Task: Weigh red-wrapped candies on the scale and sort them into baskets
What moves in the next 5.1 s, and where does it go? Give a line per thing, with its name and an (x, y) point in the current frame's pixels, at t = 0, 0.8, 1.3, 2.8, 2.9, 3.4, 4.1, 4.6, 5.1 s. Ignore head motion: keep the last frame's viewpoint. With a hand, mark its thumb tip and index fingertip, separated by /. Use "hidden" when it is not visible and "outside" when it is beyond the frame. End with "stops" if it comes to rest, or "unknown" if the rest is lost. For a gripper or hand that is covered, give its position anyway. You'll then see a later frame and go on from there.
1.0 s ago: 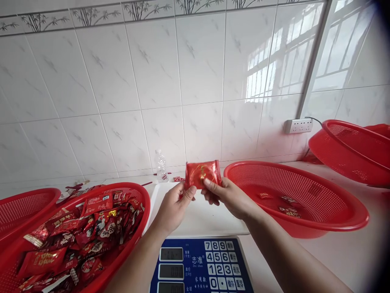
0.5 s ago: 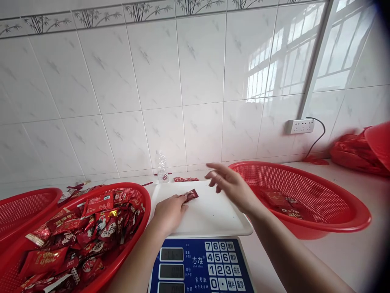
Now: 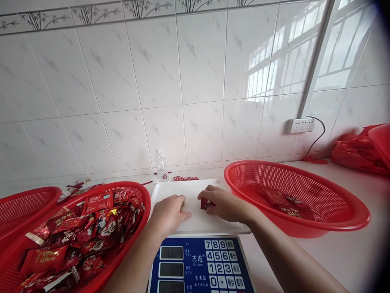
small dark red candy: (205, 203) (203, 197) (201, 192) hidden hidden hidden hidden hidden hidden
small red candy with gold lettering: hidden (194, 212) (194, 212) (198, 191) (198, 190) (197, 188) (199, 192) (198, 192) (198, 188)
left hand: (189, 212)/(187, 211) (203, 194)/(198, 182) (200, 186)/(203, 190) (197, 190)/(196, 181) (197, 190)/(196, 181) (196, 184)/(204, 189) (196, 183)/(199, 189) (191, 182)/(191, 189) (197, 186)/(197, 188)
right hand: (209, 206)/(198, 202) (203, 206)/(193, 195) (201, 185)/(203, 193) (200, 182)/(203, 194) (196, 188)/(201, 201) (198, 188)/(202, 202) (200, 188)/(205, 201) (201, 186)/(208, 196) (202, 185)/(204, 192)

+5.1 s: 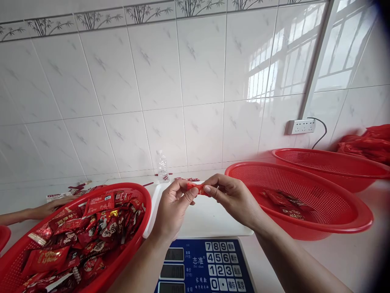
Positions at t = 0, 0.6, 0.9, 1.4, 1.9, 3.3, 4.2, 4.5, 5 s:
small red candy with gold lettering: (199, 189) (193, 186) (198, 188) (202, 192) (203, 195) (200, 189) (196, 190) stops
left hand: (198, 186)/(197, 189) (196, 186)/(195, 182) (202, 192)/(197, 181) (204, 195)/(199, 177) (201, 192)/(200, 193) (198, 188)/(196, 181) (199, 189)/(197, 182) (196, 187)/(196, 182) (202, 191)/(201, 185)
right hand: (203, 186)/(205, 193) (207, 186)/(201, 186) (204, 184)/(208, 195) (204, 195)/(206, 207) (203, 196)/(206, 202) (199, 193)/(201, 203) (201, 193)/(203, 208) (201, 193)/(203, 206) (201, 193)/(204, 213)

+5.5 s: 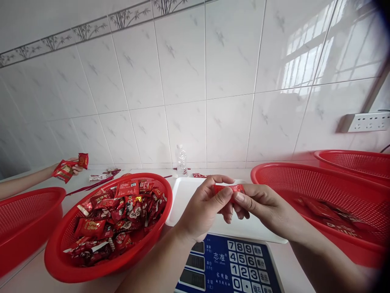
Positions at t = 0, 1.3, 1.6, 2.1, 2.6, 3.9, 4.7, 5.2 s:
small red candy with gold lettering: (230, 190) (232, 196) (234, 194) (230, 191) (229, 183) (229, 190) (225, 198) (279, 184)
left hand: (232, 185)/(234, 184) (218, 182)/(223, 178) (221, 181)/(225, 174) (230, 185)/(228, 175) (229, 184)/(234, 179) (222, 180)/(228, 190) (212, 174)/(212, 173) (225, 182)/(224, 179)
right hand: (231, 196)/(233, 219) (236, 203)/(243, 223) (238, 203)/(240, 221) (232, 199)/(233, 217) (233, 185)/(231, 186) (235, 184)/(234, 197) (232, 188)/(238, 199) (292, 147)/(286, 154)

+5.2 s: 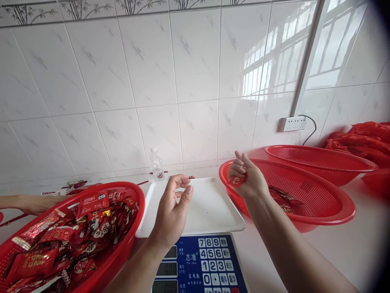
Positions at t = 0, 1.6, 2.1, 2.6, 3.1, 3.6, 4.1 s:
handful of red candies: hidden hidden (104, 229) (150, 192) (183, 205) (186, 206) (193, 200)
right hand: (243, 147)/(239, 153) (228, 163)/(225, 158) (225, 165)/(222, 160) (212, 175)/(207, 173) (214, 174)/(207, 175) (202, 202)/(195, 198) (203, 204)/(198, 204)

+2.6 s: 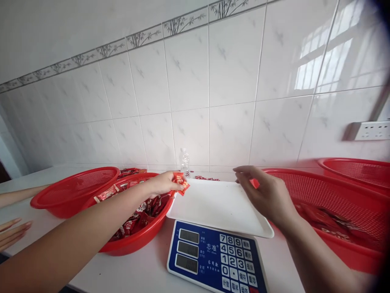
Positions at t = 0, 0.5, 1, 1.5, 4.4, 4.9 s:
handful of red candies: (180, 182) (209, 200) (212, 201) (219, 198) stops
left hand: (187, 188)/(186, 184) (214, 191)/(211, 190) (213, 205)/(203, 187) (229, 213)/(215, 186) (142, 230)/(152, 231) (164, 180)/(164, 180)
right hand: (239, 175)/(234, 174) (241, 174)/(234, 175) (227, 199)/(220, 195) (228, 203)/(222, 203) (225, 204)/(215, 202) (234, 201)/(225, 196)

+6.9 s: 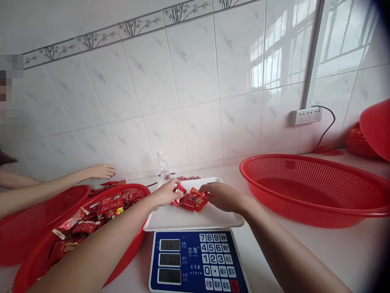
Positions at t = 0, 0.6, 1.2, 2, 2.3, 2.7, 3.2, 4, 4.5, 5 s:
red and gold wrapped candy: (179, 193) (189, 189) (187, 191) (187, 191) (187, 191) (187, 191) hidden hidden hidden hidden
left hand: (185, 196)/(183, 185) (200, 192)/(194, 182) (184, 171)/(184, 169) (167, 213)/(165, 200) (162, 208)/(163, 197) (160, 207)/(161, 196) (180, 220)/(187, 219) unknown
right hand: (207, 194)/(200, 197) (210, 191)/(202, 188) (211, 198)/(201, 192) (206, 191)/(198, 184) (201, 194)/(193, 189) (198, 198)/(192, 194) (182, 191)/(178, 189) (123, 251)/(120, 252) (128, 250)/(124, 250) (119, 249)/(115, 239)

